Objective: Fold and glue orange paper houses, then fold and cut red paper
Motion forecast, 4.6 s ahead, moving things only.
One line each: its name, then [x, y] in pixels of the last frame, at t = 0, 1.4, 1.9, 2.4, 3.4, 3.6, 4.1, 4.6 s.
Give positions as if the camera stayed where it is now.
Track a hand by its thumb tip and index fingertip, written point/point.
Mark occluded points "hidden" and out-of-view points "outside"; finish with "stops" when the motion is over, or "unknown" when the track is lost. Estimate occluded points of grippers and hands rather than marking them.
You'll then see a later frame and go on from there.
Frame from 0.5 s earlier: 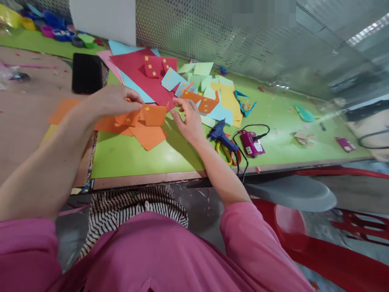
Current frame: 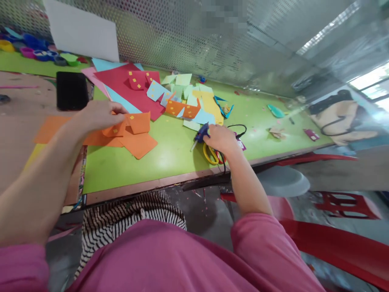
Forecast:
blue hot glue gun: [202, 133] [164, 127] [163, 128] [161, 130] [159, 132] stops
left hand: [122, 115]/[124, 116] [133, 115]/[127, 118] [134, 115]/[127, 122] [129, 107]/[125, 119] [131, 117]/[127, 121] stops
right hand: [203, 135]/[203, 131] [156, 132]/[161, 139] [156, 133]/[160, 140] unknown

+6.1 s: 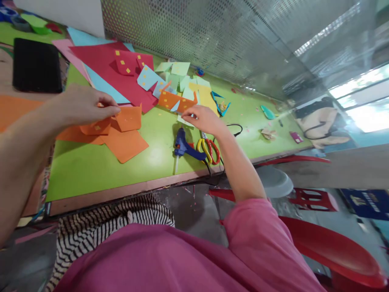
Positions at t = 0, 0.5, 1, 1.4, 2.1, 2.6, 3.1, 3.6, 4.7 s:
right hand: [185, 117]/[181, 120] [183, 114]/[177, 114] [179, 116]/[171, 116] [169, 123]/[168, 120] [141, 115]/[142, 108] [127, 117]/[130, 117] [132, 119]/[136, 115] [130, 117]/[127, 111] [133, 116]/[132, 115]

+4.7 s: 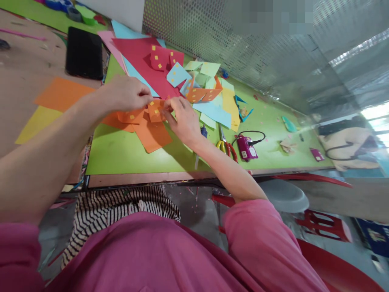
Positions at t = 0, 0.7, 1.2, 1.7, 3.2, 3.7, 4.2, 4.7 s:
blue hot glue gun: [203, 135] [203, 135] [203, 135] [203, 135] [200, 146] [212, 138] [232, 131] [224, 131]
large folded orange paper with yellow dots: [145, 112] [145, 113] [144, 112] [148, 114] [161, 110] stops
left hand: [151, 97]/[144, 103] [149, 97]/[142, 102] [148, 90]/[143, 99] [162, 109]/[152, 99] [192, 127]/[181, 129] [194, 103]/[181, 104] [183, 104]/[169, 91] [168, 86]/[161, 84]
right hand: [163, 111]/[160, 109] [167, 120]/[153, 112] [194, 122]/[188, 117] [228, 130]/[228, 133] [200, 159]/[206, 152] [216, 152]/[218, 144] [228, 143]/[226, 137] [220, 141]/[219, 135]

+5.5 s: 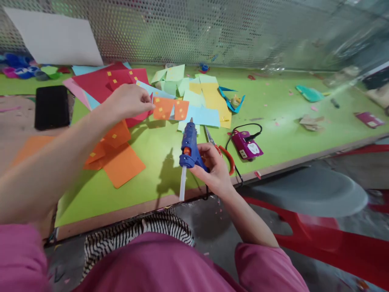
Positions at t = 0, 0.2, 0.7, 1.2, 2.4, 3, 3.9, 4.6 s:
blue hot glue gun: [190, 148] [186, 147] [185, 153] [174, 153] [170, 166] [174, 173] [185, 156] [184, 159]
large folded orange paper with yellow dots: [105, 143] [105, 143] [105, 143] [79, 128] [79, 141] [94, 134] stops
small folded orange paper with yellow dots: [171, 109] [164, 100] stops
left hand: [151, 102]/[145, 104] [146, 103]/[148, 102] [122, 111]/[112, 113] [92, 117]/[84, 120] [69, 146]/[74, 143] [161, 139]/[162, 133] [149, 116]/[154, 118] [158, 133]/[157, 134]
right hand: [186, 164]/[193, 151] [182, 164]/[189, 151] [182, 170]/[188, 156] [171, 171]/[178, 157] [169, 186]/[177, 167] [176, 192]/[179, 174] [190, 169]/[187, 162] [186, 173]/[186, 164]

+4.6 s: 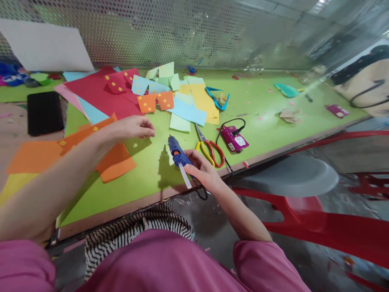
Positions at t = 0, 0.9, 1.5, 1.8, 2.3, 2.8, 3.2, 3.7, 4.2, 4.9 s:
blue hot glue gun: [177, 153] [175, 152] [181, 143] [169, 143] [147, 138] [132, 140] [132, 142] stops
large folded orange paper with yellow dots: [90, 133] [90, 133] [90, 133] [90, 133] [95, 135] [98, 141] stops
left hand: [153, 132]/[152, 133] [153, 125]/[164, 123] [86, 110]/[92, 107] [13, 115]/[35, 114] [102, 122]/[98, 126] [104, 135]/[101, 137] [105, 135]/[104, 134] stops
right hand: [180, 165]/[180, 159] [178, 164]/[179, 157] [185, 155]/[183, 150] [169, 152]/[172, 146] [148, 143]/[148, 148] [126, 148]/[135, 149] [125, 151]/[137, 153] [128, 149]/[141, 154] stops

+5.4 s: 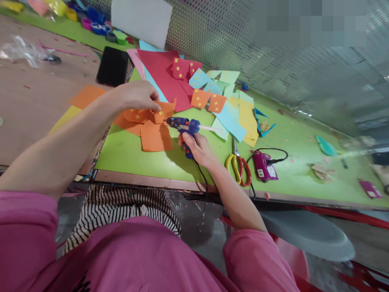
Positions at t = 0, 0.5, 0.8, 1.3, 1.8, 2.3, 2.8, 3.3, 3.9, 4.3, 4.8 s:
blue hot glue gun: [185, 127] [185, 128] [184, 128] [185, 128] [186, 129] [185, 129] [220, 137] [217, 143] stops
right hand: [181, 131]/[179, 143] [181, 132]/[182, 145] [181, 131]/[182, 145] [180, 131]/[184, 145] [180, 132]/[183, 146] [180, 132]/[183, 145] [212, 144]/[223, 142] [206, 136]/[205, 138] [190, 132]/[190, 131] [183, 129]/[186, 128] [170, 126]/[170, 125]

